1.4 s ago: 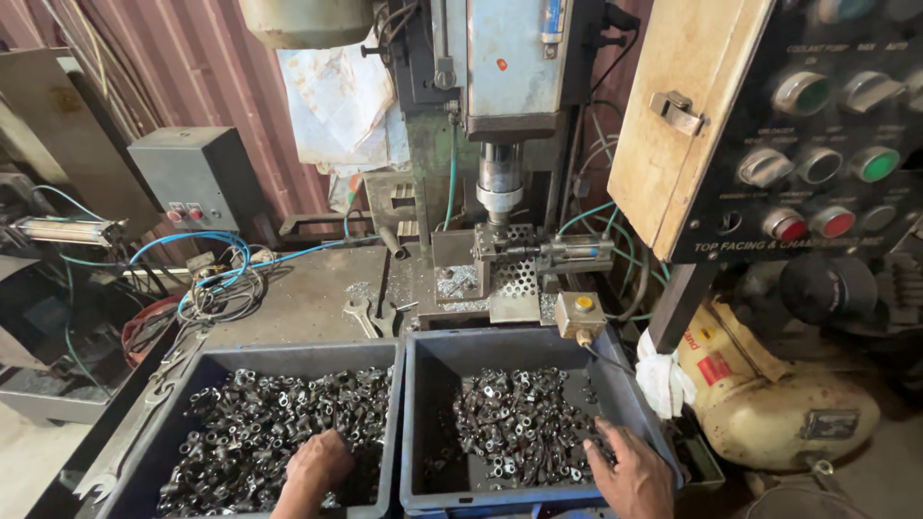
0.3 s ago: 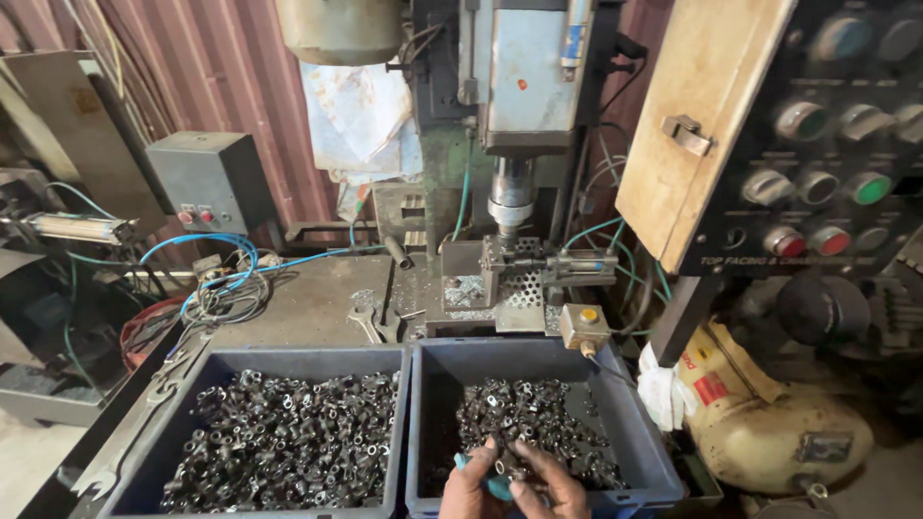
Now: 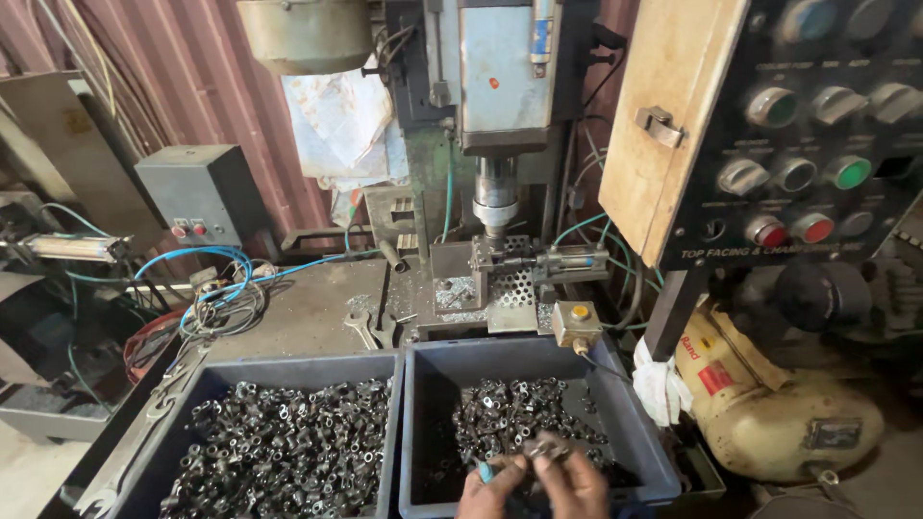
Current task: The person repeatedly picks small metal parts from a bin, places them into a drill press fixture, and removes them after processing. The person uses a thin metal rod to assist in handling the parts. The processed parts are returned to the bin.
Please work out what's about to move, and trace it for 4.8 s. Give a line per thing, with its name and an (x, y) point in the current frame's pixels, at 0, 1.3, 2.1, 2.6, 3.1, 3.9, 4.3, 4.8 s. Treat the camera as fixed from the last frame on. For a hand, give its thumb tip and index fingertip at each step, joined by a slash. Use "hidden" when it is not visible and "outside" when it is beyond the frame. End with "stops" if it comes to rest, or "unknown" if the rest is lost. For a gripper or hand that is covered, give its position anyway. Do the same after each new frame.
thin metal rod with blue handle: (483, 470) (490, 269) (329, 489) (332, 482) hidden hidden (304, 452) (517, 436)
small dark metal part: (542, 448) (610, 450) (514, 296) (507, 275) (515, 262) stops
left hand: (520, 462)/(525, 460) (482, 288)/(479, 281) (332, 500)/(335, 460) (334, 516)/(335, 468) (334, 495)/(337, 485) (329, 476)/(329, 468) (347, 458)/(340, 453) (543, 445)/(546, 445)
right hand: (544, 460)/(544, 436) (621, 478)/(623, 463) (528, 294)/(530, 293) (513, 287)/(518, 275) (574, 331)/(581, 307) (580, 448)/(589, 414) (573, 446)/(577, 419) (564, 450)/(553, 430)

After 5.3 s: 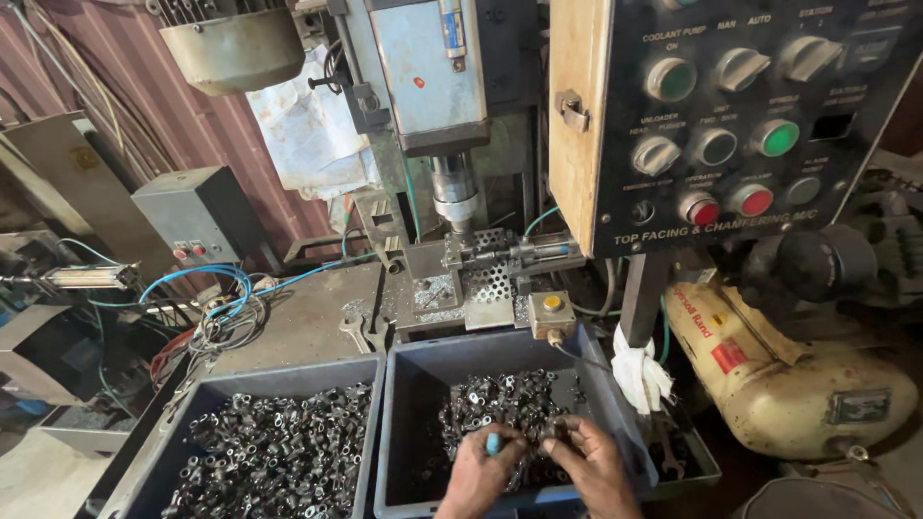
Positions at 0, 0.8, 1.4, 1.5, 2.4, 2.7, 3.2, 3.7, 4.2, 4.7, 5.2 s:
thin metal rod with blue handle: (493, 437) (435, 419) (440, 430) (435, 422) (475, 260) (439, 286) (441, 396) (445, 395) (443, 392) (441, 388) (440, 385)
small dark metal part: (547, 431) (556, 422) (577, 414) (596, 403) (596, 426) (600, 420) (509, 320) (499, 271) (489, 256) stops
left hand: (518, 446)/(518, 443) (433, 462)/(437, 437) (435, 462)/(439, 427) (430, 448)/(437, 420) (454, 277)/(449, 283) (448, 300)/(447, 294) (435, 416)/(439, 396) (438, 420)/(443, 396) (435, 416)/(440, 390) (435, 412)/(439, 390) (436, 404)/(438, 386)
right hand: (548, 445)/(549, 426) (570, 433)/(570, 427) (602, 425)/(600, 417) (618, 419)/(617, 411) (610, 454)/(611, 439) (612, 444)/(613, 430) (535, 330)/(532, 324) (518, 268)/(523, 266) (506, 281)/(508, 272) (557, 318)/(574, 300) (584, 438)/(599, 398)

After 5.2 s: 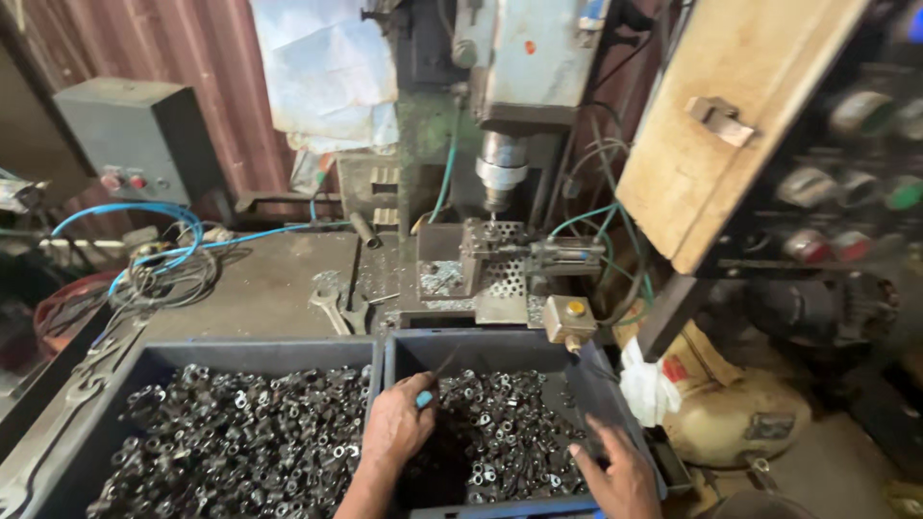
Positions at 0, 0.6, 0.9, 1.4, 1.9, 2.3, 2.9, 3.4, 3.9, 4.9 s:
thin metal rod with blue handle: (434, 378) (255, 372) (257, 400) (267, 401) (271, 401) (272, 396) (491, 382) (521, 393) (479, 294) (400, 363)
left hand: (429, 398)/(431, 378) (260, 416)/(259, 405) (264, 446)/(262, 452) (269, 452)/(267, 457) (274, 442)/(275, 447) (281, 436)/(279, 436) (517, 429)/(514, 418) (545, 445)/(544, 437) (467, 315)/(469, 300) (420, 367)/(420, 349)
right hand: (574, 445)/(589, 407) (566, 453)/(580, 421) (594, 451)/(597, 417) (681, 423)/(619, 414) (698, 362)/(638, 360) (617, 413)/(600, 407) (553, 463)/(546, 430) (546, 462)/(545, 435) (553, 455)/(551, 437) (551, 454)/(545, 446)

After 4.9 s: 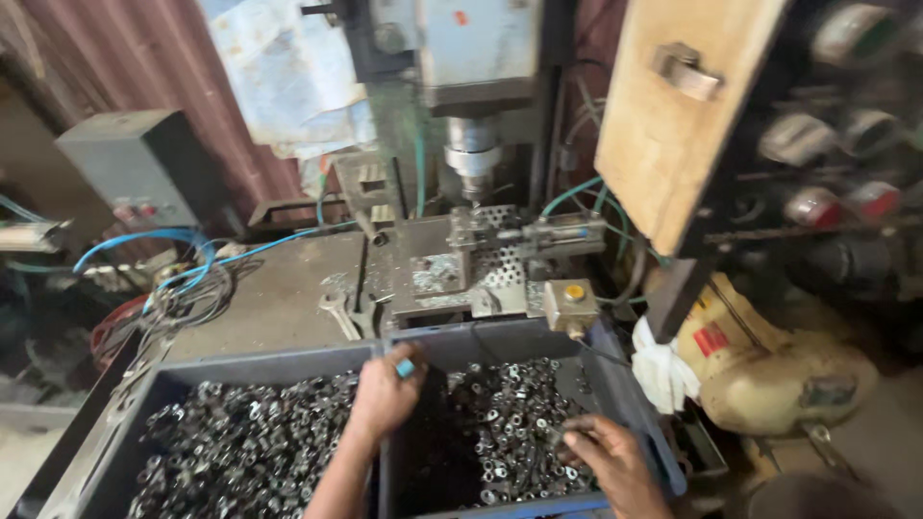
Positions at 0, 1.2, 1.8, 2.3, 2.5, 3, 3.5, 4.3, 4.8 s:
thin metal rod with blue handle: (402, 362) (449, 377) (448, 374) (446, 374) (446, 373) (444, 374) (391, 371) (269, 392) (274, 388)
small dark metal part: (560, 434) (509, 253) (507, 244) (497, 236) stops
left hand: (423, 364)/(422, 346) (442, 400)/(447, 372) (441, 398)/(446, 372) (439, 397)/(443, 369) (439, 398)/(444, 371) (439, 396)/(442, 371) (395, 384)/(397, 362) (282, 435)/(285, 440) (288, 430)/(293, 429)
right hand: (572, 440)/(566, 432) (525, 251)/(530, 249) (521, 236)/(525, 237) (564, 293)/(566, 273) (582, 302)/(587, 280) (716, 376)/(771, 353) (577, 434)/(578, 402) (564, 450)/(573, 422) (625, 406)/(599, 393)

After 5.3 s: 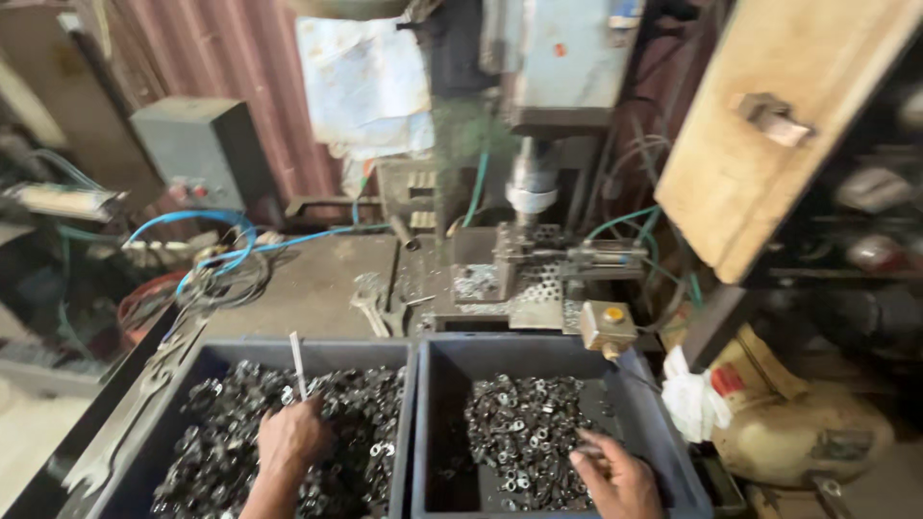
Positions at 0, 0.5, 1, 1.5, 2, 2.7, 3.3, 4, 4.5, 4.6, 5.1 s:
thin metal rod with blue handle: (300, 372) (484, 393) (521, 383) (528, 267) (520, 264) (463, 375) (469, 376) (468, 370) stops
small dark metal part: hidden hidden (581, 450) (573, 447) (554, 450) (560, 355) (541, 268) (541, 253) stops
left hand: (323, 422)/(321, 411) (514, 442)/(516, 437) (523, 422)/(514, 377) (502, 270)/(501, 269) (498, 269)/(495, 272) (460, 387)/(459, 372) (465, 393)/(465, 375) (466, 388)/(464, 367) stops
right hand: (577, 458)/(583, 431) (570, 469)/(574, 425) (569, 468)/(570, 442) (561, 470)/(563, 443) (562, 469)/(559, 459) (574, 367)/(569, 355) (551, 267)/(553, 266) (610, 332)/(617, 309) (604, 328)/(623, 290) (604, 328)/(623, 290) (589, 328)/(614, 277)

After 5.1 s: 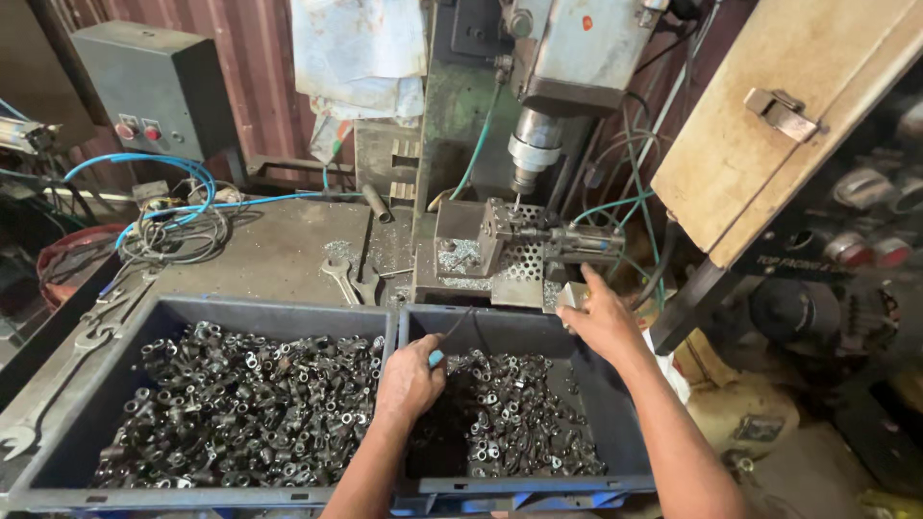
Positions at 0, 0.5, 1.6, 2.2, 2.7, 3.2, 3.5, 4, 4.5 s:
thin metal rod with blue handle: (446, 339) (445, 337) (259, 336) (274, 341) (499, 358) (556, 377) (484, 283) (509, 240) (493, 236)
small dark metal part: hidden hidden hidden hidden hidden (546, 424) (522, 421) stops
left hand: (439, 360)/(440, 336) (437, 360)/(440, 335) (264, 386)/(264, 387) (269, 391)/(269, 390) (482, 423)/(497, 395) (518, 408)/(545, 370) (464, 287)/(472, 276) (486, 241)/(478, 248) (477, 249)/(477, 243)
right hand: (564, 309)/(591, 262) (560, 339)/(580, 301) (545, 438)/(556, 404) (544, 433)/(555, 402) (542, 437)/(545, 409) (544, 435)/(538, 421) (535, 436)/(531, 424) stops

